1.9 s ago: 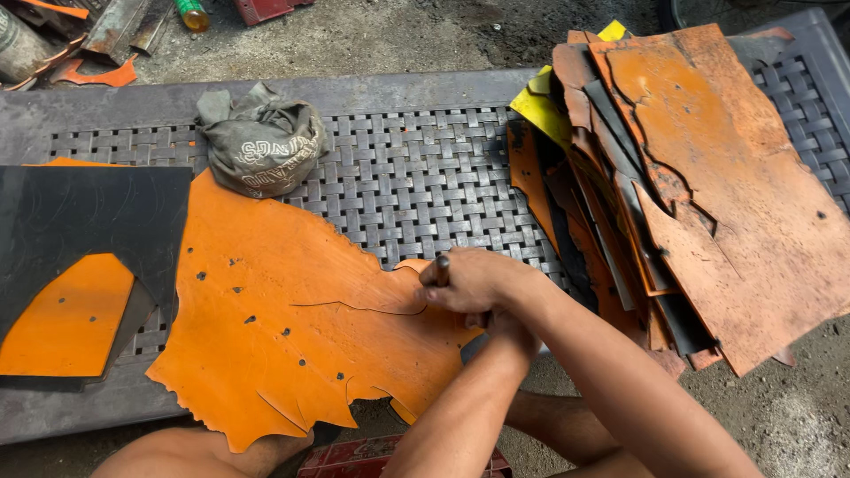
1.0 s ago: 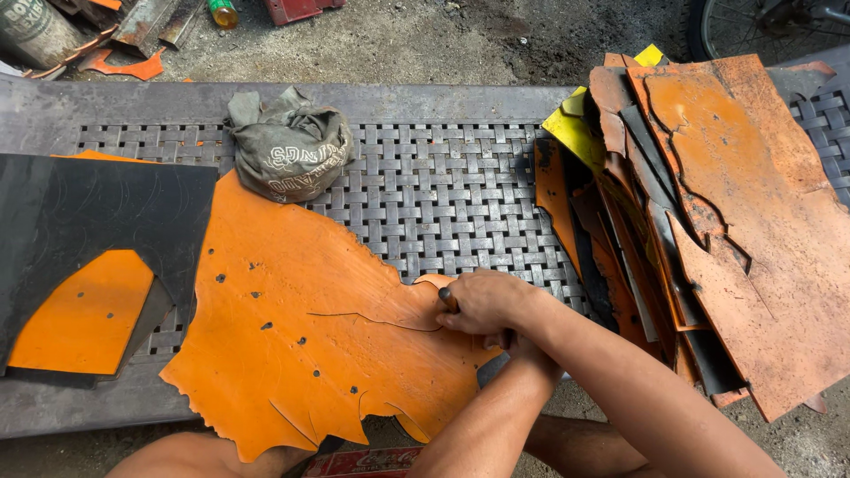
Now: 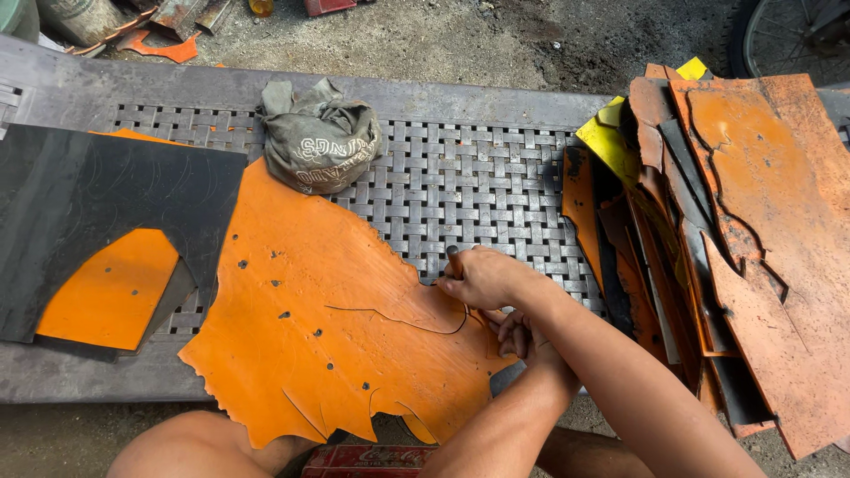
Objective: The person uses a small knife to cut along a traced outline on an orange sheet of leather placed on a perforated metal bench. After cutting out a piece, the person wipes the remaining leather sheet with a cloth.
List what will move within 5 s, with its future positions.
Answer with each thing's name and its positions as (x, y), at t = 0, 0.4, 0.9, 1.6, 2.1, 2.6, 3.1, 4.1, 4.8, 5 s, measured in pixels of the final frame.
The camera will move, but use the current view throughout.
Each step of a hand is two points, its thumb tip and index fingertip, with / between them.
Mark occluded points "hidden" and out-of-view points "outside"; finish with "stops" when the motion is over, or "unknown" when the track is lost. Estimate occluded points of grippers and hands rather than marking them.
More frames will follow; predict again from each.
large irregular orange leather sheet: (335, 321) (335, 321) (339, 327) (368, 329) (407, 290) (421, 319) (420, 331) (412, 310) (391, 310) (392, 312)
wooden-handled pointed tool: (456, 266) (555, 235) (638, 467) outside outside (533, 459) (490, 413) (591, 347) (594, 387) (592, 388)
small curved orange template piece: (481, 316) (482, 319) (468, 332) (442, 355) (442, 355) (442, 355) (442, 355) (564, 341) (566, 373) (564, 374)
left hand: (534, 339)/(523, 329) (528, 337)/(519, 327) (401, 387)/(392, 365) (348, 421)/(304, 374) (358, 382)/(295, 352) (379, 425)/(329, 381) (297, 447)/(286, 386) (321, 394)/(305, 367) (329, 371)/(291, 359) (328, 371)/(287, 358)
right hand: (441, 283)/(458, 280) (505, 244)/(513, 268) (611, 426)/(604, 412) (525, 447)/(534, 465) (592, 437)/(600, 441) (501, 431)/(514, 434) (482, 399)/(496, 365) (562, 342)/(585, 345) (566, 374)/(593, 383) (564, 374)/(590, 383)

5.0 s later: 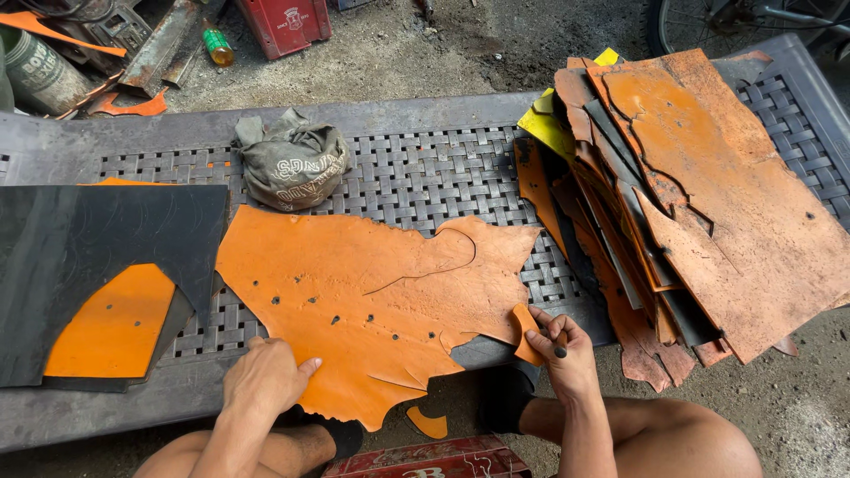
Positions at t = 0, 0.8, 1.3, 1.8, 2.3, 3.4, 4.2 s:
large irregular orange leather sheet: (368, 303) (386, 331) (377, 326) (362, 336) (343, 307) stops
wooden-handled pointed tool: (554, 340) (578, 415) (525, 391) (387, 329) (381, 336) (385, 334) (434, 307)
small curved orange template piece: (527, 332) (545, 407) (495, 373) (359, 314) (337, 313) (342, 309) (346, 309)
left hand: (317, 361)/(278, 357) (305, 364)/(274, 357) (306, 351)/(279, 343) (307, 341)/(290, 340) (338, 344)/(322, 307) unknown
right hand: (529, 333)/(552, 336) (552, 402)/(571, 403) (497, 380)/(519, 387) (380, 325)/(384, 322) (358, 338)/(376, 328) (358, 345)/(380, 333) (410, 290)/(410, 296)

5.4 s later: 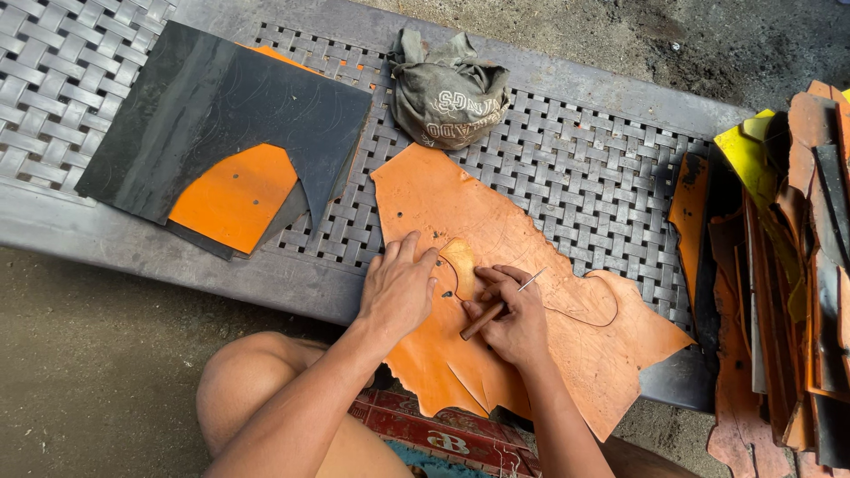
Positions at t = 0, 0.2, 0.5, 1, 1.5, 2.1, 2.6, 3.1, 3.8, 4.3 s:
wooden-handled pointed tool: (494, 311) (493, 311) (491, 311) (491, 311) (516, 307) (521, 301) (517, 301) (520, 300) (495, 304) (496, 302)
small curved orange template piece: (461, 267) (460, 266) (459, 266) (459, 265) (458, 265) (462, 268) (439, 241) (466, 266) stops
left hand: (432, 281)/(431, 249) (428, 278)/(430, 247) (429, 280)/(430, 249) (429, 281)/(429, 249) (428, 282)/(429, 248) (439, 264)/(461, 227) (439, 258)/(424, 237) (454, 283)/(451, 248) (440, 284)/(436, 243) (440, 282)/(437, 248)
right hand: (466, 307)/(484, 297) (467, 307)/(484, 300) (467, 305)/(481, 298) (469, 303)/(481, 299) (501, 292)/(508, 289) (511, 295)/(523, 297) (510, 292)/(517, 294) (510, 291)/(517, 293) (468, 302)/(496, 302) (472, 299)/(497, 299)

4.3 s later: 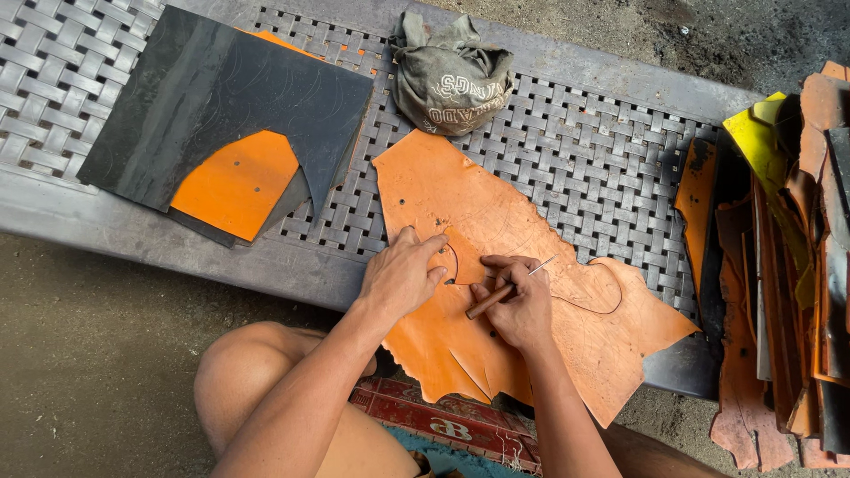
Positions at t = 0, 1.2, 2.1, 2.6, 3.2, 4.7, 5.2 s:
wooden-handled pointed tool: (501, 293) (501, 293) (501, 294) (511, 214) (501, 206) (507, 329) (510, 323)
small curved orange template piece: (466, 258) (468, 260) (464, 248) (460, 241) (460, 242) hidden hidden
left hand: (443, 273)/(440, 238) (454, 271)/(456, 248) (458, 282)/(455, 258) (456, 288)/(454, 278) (460, 287)/(457, 276) (466, 267)/(464, 269) (464, 279)/(464, 271)
right hand: (475, 290)/(501, 290) (477, 290)/(500, 289) (478, 292)/(500, 292) (491, 199)/(474, 215) (475, 197)/(465, 221) (482, 301)/(476, 314) (481, 295)/(475, 310)

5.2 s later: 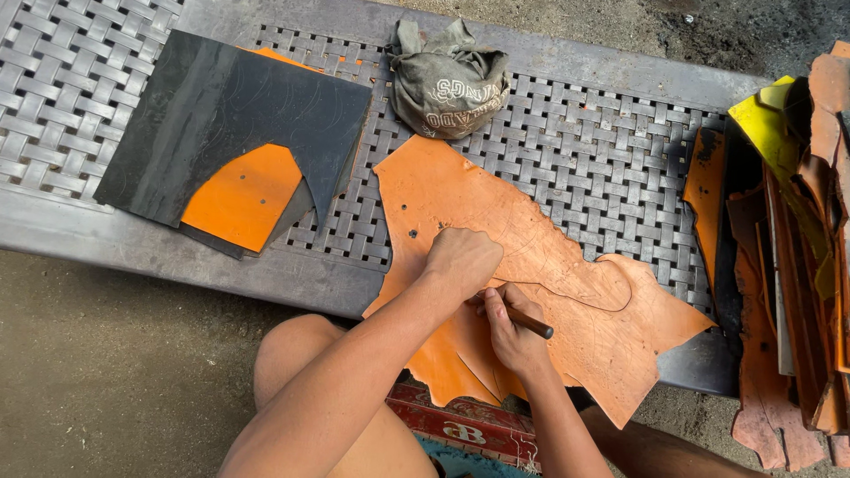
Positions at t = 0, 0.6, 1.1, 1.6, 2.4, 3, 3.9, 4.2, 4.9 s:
wooden-handled pointed tool: (519, 317) (592, 250) (445, 231) (442, 231) (431, 253) (432, 194) (480, 175) (628, 274) (663, 409)
small curved orange template piece: hidden (440, 241) hidden hidden hidden (429, 235) (432, 235) (440, 248) (645, 388)
left hand: (472, 276)/(472, 268) (490, 265)/(495, 271) (505, 278)/(502, 271) (503, 282)/(499, 275) (501, 278)/(495, 270) (493, 278)/(487, 266) (497, 277)/(487, 265) (510, 310)/(504, 303) (595, 422)/(619, 394)
right hand: (490, 291)/(484, 307) (543, 211)/(542, 228) (430, 259)/(444, 260) (427, 261)/(445, 261) (417, 258)/(423, 248) (419, 211)/(441, 218) (457, 186)/(470, 200) (600, 243)/(588, 244) (617, 387)/(672, 393)

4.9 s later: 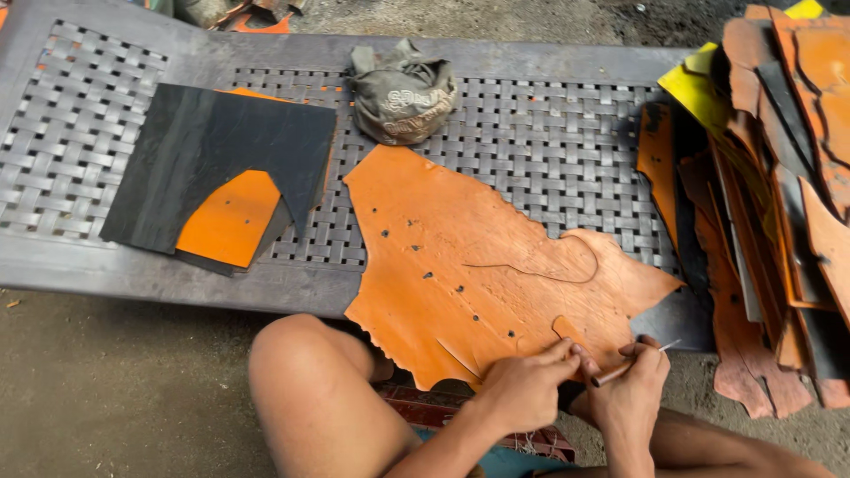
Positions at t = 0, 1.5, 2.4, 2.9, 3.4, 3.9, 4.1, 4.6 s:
large irregular orange leather sheet: (485, 281) (144, 259) (170, 155) (213, 161) stops
wooden-handled pointed tool: (624, 366) (624, 376) (584, 367) (579, 333) (641, 373) (572, 287) (590, 295) (590, 295)
small curved orange template piece: (571, 335) (576, 388) (528, 347) (518, 292) (518, 292) (518, 292) (518, 292) (534, 293)
stained rectangular orange leather sheets: (826, 146) (826, 146) (826, 146) (826, 146) (826, 146) (826, 146) (826, 146) outside
left hand: (554, 383)/(576, 354) outside (244, 269)/(175, 225) (391, 255)/(379, 244) (474, 279)/(468, 252) (443, 284)/(435, 248) (436, 291)/(426, 255) (534, 257)/(548, 239)
right hand: (580, 351)/(631, 350) (594, 369)/(615, 377) (548, 344)/(569, 358) (552, 313)/(568, 322) (617, 343)/(626, 336) (583, 296)/(589, 263) (598, 314)/(635, 259) (771, 215)/(809, 206)

